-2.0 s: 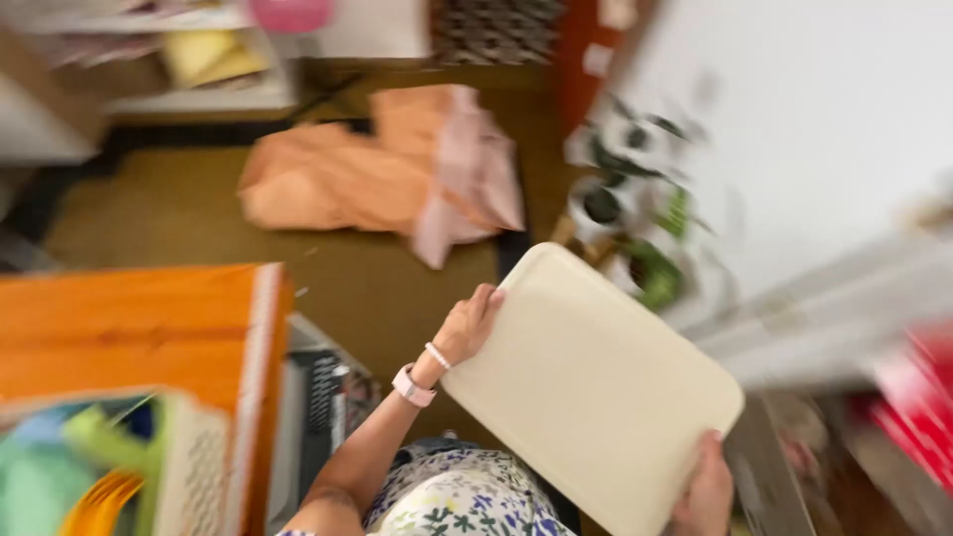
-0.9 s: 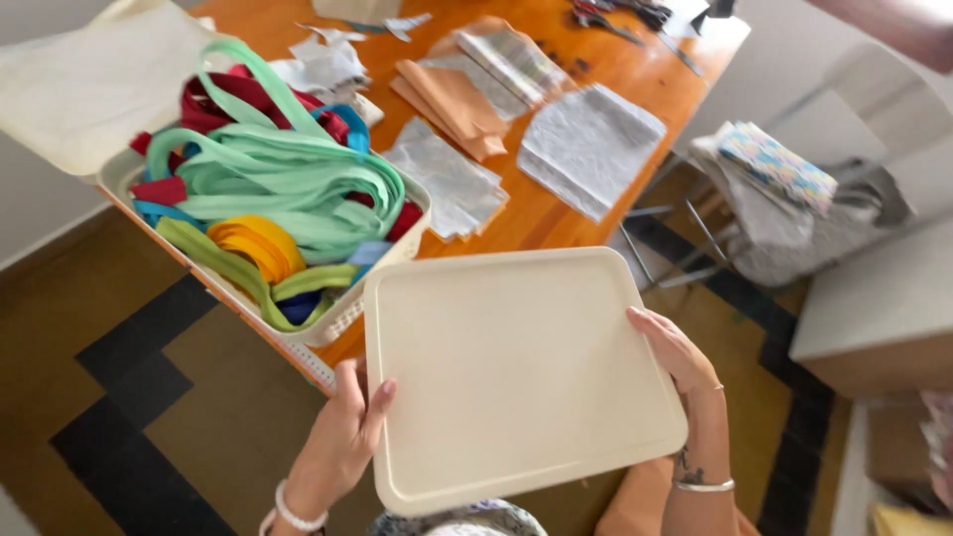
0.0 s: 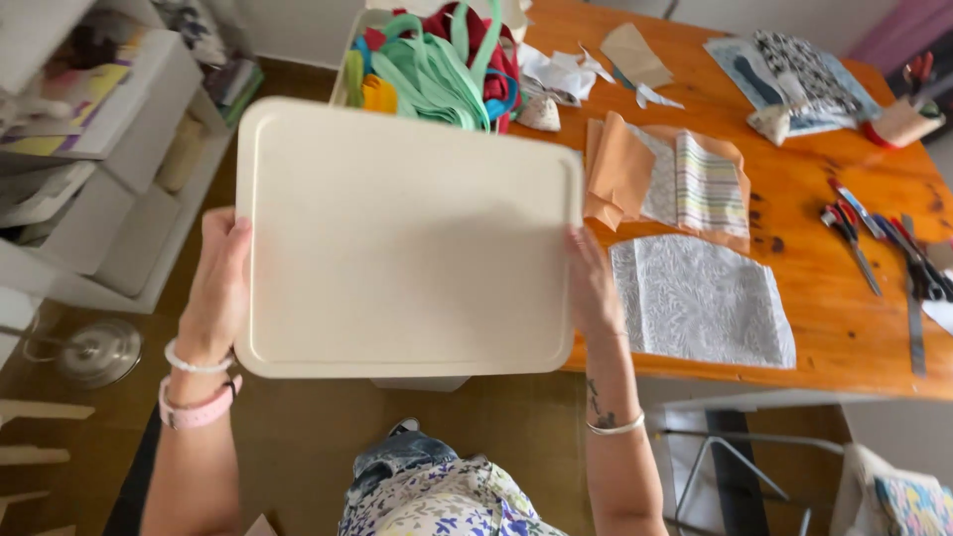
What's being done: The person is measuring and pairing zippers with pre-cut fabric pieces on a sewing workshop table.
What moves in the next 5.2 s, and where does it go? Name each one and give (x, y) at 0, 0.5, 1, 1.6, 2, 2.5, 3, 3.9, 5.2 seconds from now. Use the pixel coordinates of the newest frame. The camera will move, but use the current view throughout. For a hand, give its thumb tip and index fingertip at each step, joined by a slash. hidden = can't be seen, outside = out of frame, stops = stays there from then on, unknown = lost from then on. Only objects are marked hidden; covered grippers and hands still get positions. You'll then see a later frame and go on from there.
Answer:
cream plastic lid: (405, 241) (499, 2) outside (453, 4) stops
cream basket of dark zippers: hidden (403, 258) (396, 238) (408, 258) (416, 272) (425, 288) stops
striped fabric piece: (710, 186) (710, 186) (710, 186) (710, 186) (699, 194) (695, 192) (746, 159) (795, 321) (789, 330)
left hand: (246, 207)/(260, 211) (249, 28)/outside (367, 275)/(367, 267) (342, 257)/(351, 253) unknown
right hand: (581, 228)/(564, 222) (611, 43)/(638, 32) outside (501, 25)/outside (707, 224)/(747, 217) (715, 209)/(743, 205) (779, 150)/(792, 140) (892, 330)/(890, 314) (657, 198)/(678, 176)

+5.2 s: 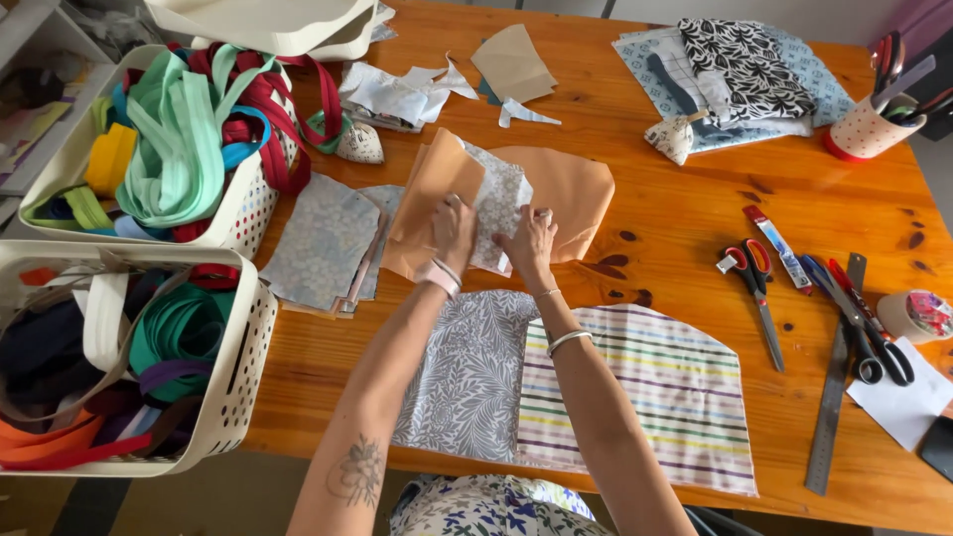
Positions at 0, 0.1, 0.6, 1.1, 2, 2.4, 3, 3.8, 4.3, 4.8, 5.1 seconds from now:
beige floral fabric piece: (496, 205) (484, 207) (652, 173) (681, 310) (697, 317) stops
beige arc-patterned fabric piece: hidden hidden (473, 186) (473, 186) (490, 211) (501, 172) (501, 256) (480, 277) (480, 265) (455, 266) (479, 271)
pale leaf-print fabric with orange backing: (566, 194) (566, 194) (566, 194) (566, 194) (566, 194) (566, 194) (566, 194) (528, 187) (628, 94) (570, 195) (572, 195)
left hand: (462, 209)/(456, 207) (443, 182)/(441, 178) (665, 115)/(668, 54) (586, 304)/(572, 278) (431, 168)/(427, 163) (482, 161)/(496, 159) (395, 233)/(398, 236) (521, 297)/(510, 254) (539, 317)/(534, 261) (546, 316)/(531, 276) (553, 305)/(545, 245)
right hand: (492, 238)/(519, 210) (494, 229)/(521, 205) (585, 206)/(545, 195) (757, 316)/(779, 291) (519, 245)/(534, 211) (514, 241)/(516, 221) (585, 255)/(596, 224) (591, 195)/(626, 192) (654, 22)/(659, 9) (462, 198)/(489, 171) (611, 260)/(643, 232)

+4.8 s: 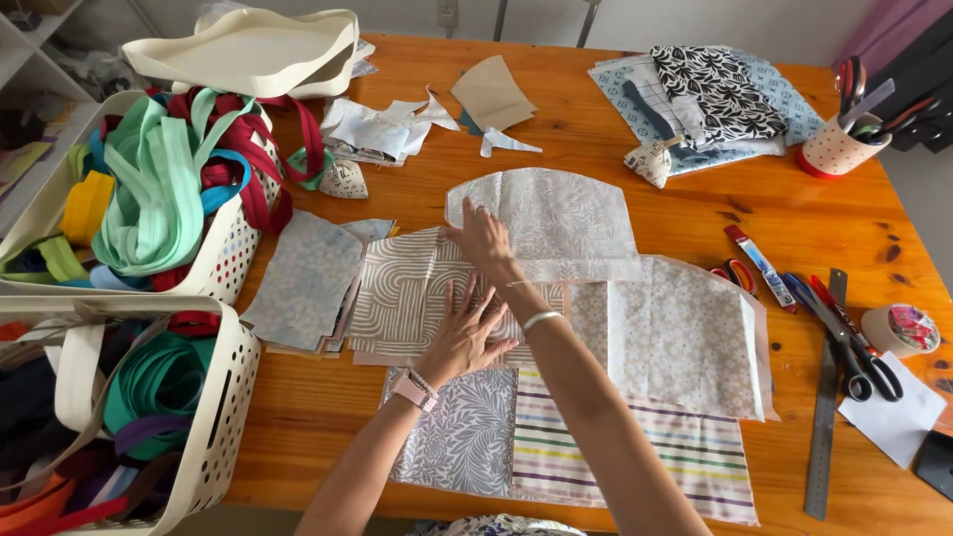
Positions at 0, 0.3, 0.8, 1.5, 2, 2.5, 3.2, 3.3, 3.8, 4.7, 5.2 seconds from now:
cream basket of dark zippers: (92, 417) (92, 417) (92, 417) (92, 417) (33, 429) (86, 439) (119, 421) stops
striped fabric piece: (625, 444) (625, 444) (632, 397) (636, 405) stops
beige floral fabric piece: (670, 335) (670, 335) (668, 292) (655, 296) stops
beige arc-patterned fabric piece: (432, 298) (454, 303) (451, 282) (458, 290) stops
pale leaf-print fabric with orange backing: (543, 223) (542, 226) (530, 203) stops
gray leaf-print fabric piece: (462, 432) (462, 432) (469, 401) (467, 410) (457, 406) stops
cream zipper: (79, 375) (79, 375) (79, 375) (79, 375) (79, 375) (79, 375) (15, 390) outside (366, 354) (480, 362) (524, 368)
left hand: (522, 346)/(507, 305) (528, 334)/(518, 276) (535, 296)/(515, 253) (491, 393)/(459, 346) (190, 473)/(175, 477) (251, 457)/(236, 433) outside outside (226, 402)/(257, 369) (369, 367)/(380, 375) (410, 375)/(426, 384)
right hand: (439, 229)/(465, 201) (585, 286)/(615, 257) (589, 280)/(605, 246) (573, 377)/(585, 331) (448, 455)/(449, 401) (408, 462)/(405, 427) (231, 504)/(199, 484) (201, 491)/(182, 437) (457, 377)/(439, 359) (572, 369)/(575, 352) (616, 387)/(628, 362)

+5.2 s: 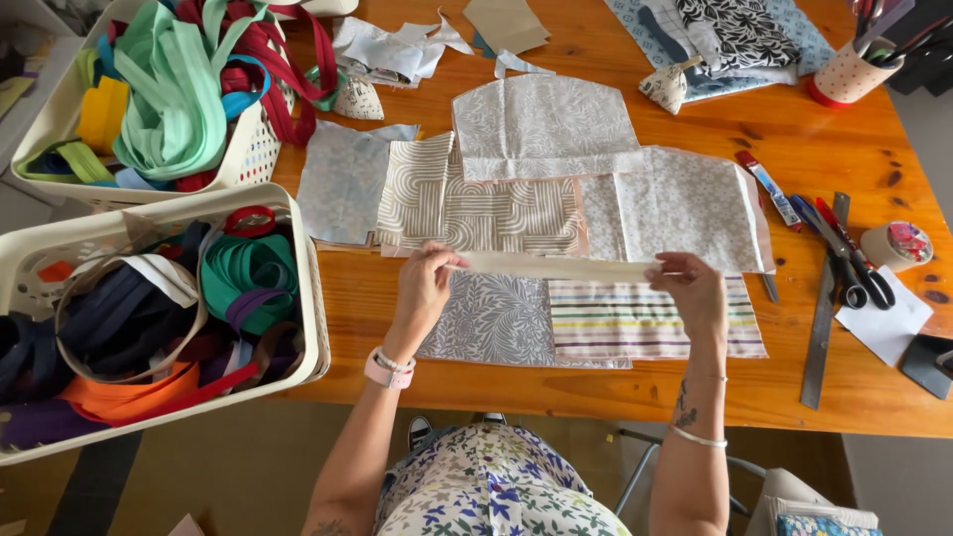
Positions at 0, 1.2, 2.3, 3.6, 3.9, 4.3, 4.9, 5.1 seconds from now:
cream zipper: (554, 268) (158, 248) (183, 220) stops
narrow beige zipper tape: (127, 372) hidden (338, 298) (565, 120) (544, 54) (535, 57) (532, 66) (532, 66)
left hand: (450, 267)/(465, 274) (142, 338)/(100, 315) (232, 335)/(233, 335) (429, 109)/(430, 109) (425, 51)/(421, 52) (442, 105)/(434, 97) (519, 216)/(512, 200) (447, 282)/(440, 266)
right hand: (645, 277)/(656, 255) (254, 315)/(252, 278) (476, 246)/(472, 244) (692, 122)/(694, 114) (662, 63)/(665, 63) (628, 98)/(630, 96) (522, 120)/(516, 116) (457, 162)/(450, 160)

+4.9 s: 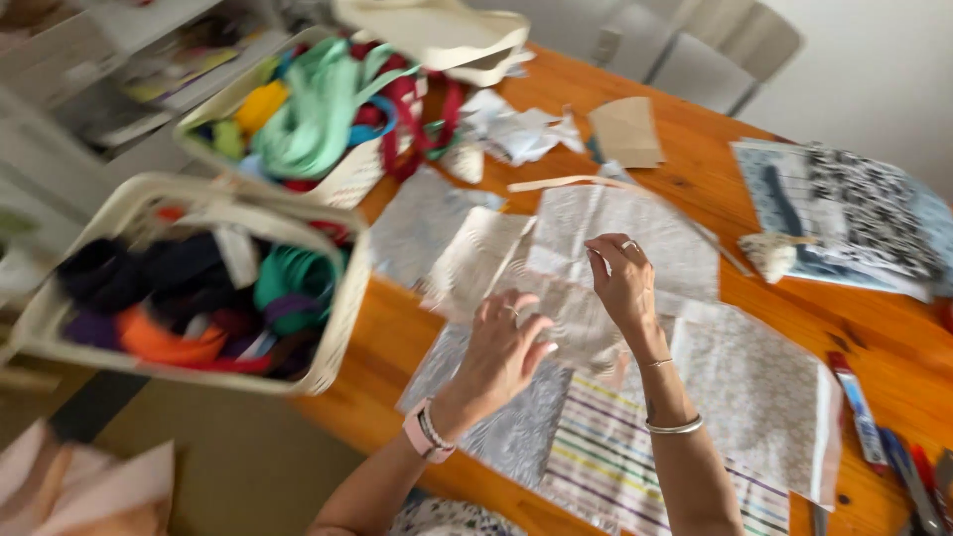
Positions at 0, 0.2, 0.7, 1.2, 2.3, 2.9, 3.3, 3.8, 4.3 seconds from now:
tan zipper tape: hidden hidden hidden (152, 217) (635, 322) (701, 386) (662, 398) (693, 407) (671, 419)
white zipper: (235, 256) (235, 256) (236, 263) (258, 188) (265, 261) stops
left hand: (549, 345)/(548, 328) (444, 392)/(443, 374) (152, 265)/(160, 270) (179, 183)/(178, 198) (459, 269)/(426, 282) (589, 339)/(597, 320) (765, 394)/(766, 391) (778, 344)/(765, 345) (729, 320)/(724, 319)
right hand: (593, 251)/(588, 246) (510, 272)/(504, 269) (283, 292)/(274, 291) (186, 248)/(202, 196) (825, 372)/(849, 370) (818, 422)/(820, 414) (749, 395)/(768, 389) (776, 343)/(780, 347) (732, 327)/(737, 334)

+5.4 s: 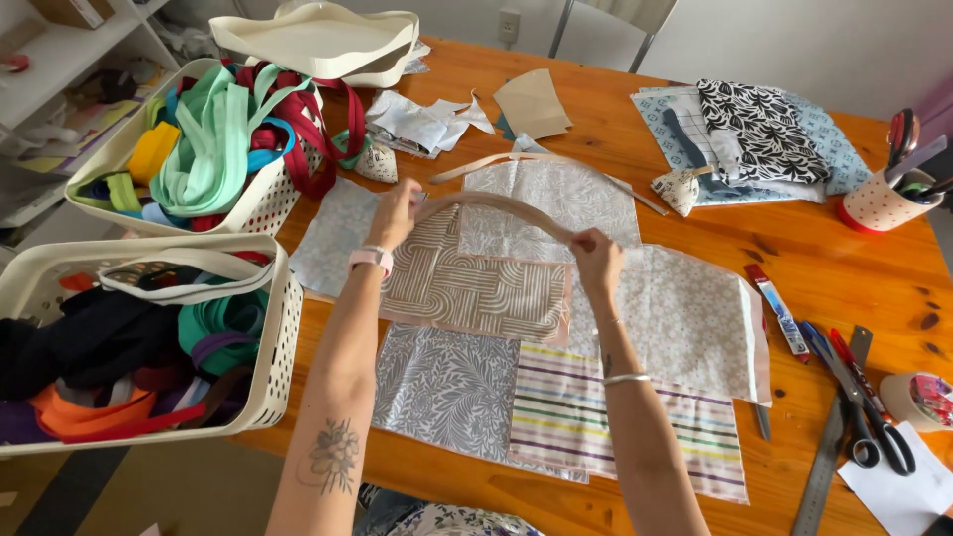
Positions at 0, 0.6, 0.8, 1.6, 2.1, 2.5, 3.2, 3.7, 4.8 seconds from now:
tan zipper tape: (499, 201) (489, 201) (487, 199) (471, 203) (460, 197) (454, 213) (515, 176) (474, 213) (468, 215)
tan zipper tape: hidden hidden hidden hidden hidden (680, 295) (682, 342) (682, 342) (673, 244)
left hand: (418, 208)/(420, 191) (398, 225)/(396, 205) (390, 196)/(395, 186) (570, 231)/(566, 229) (525, 177)/(513, 180) (314, 170)/(324, 164) (455, 87)/(465, 85) (397, 177)/(386, 185) (586, 234)/(586, 226)
right hand: (571, 245)/(571, 237) (568, 250)/(573, 245) (571, 249)/(573, 244) (566, 230)/(582, 224) (548, 237)/(557, 237) (810, 327)/(810, 322) (494, 231)/(510, 167) (545, 235)/(547, 221) (732, 250)/(737, 247)

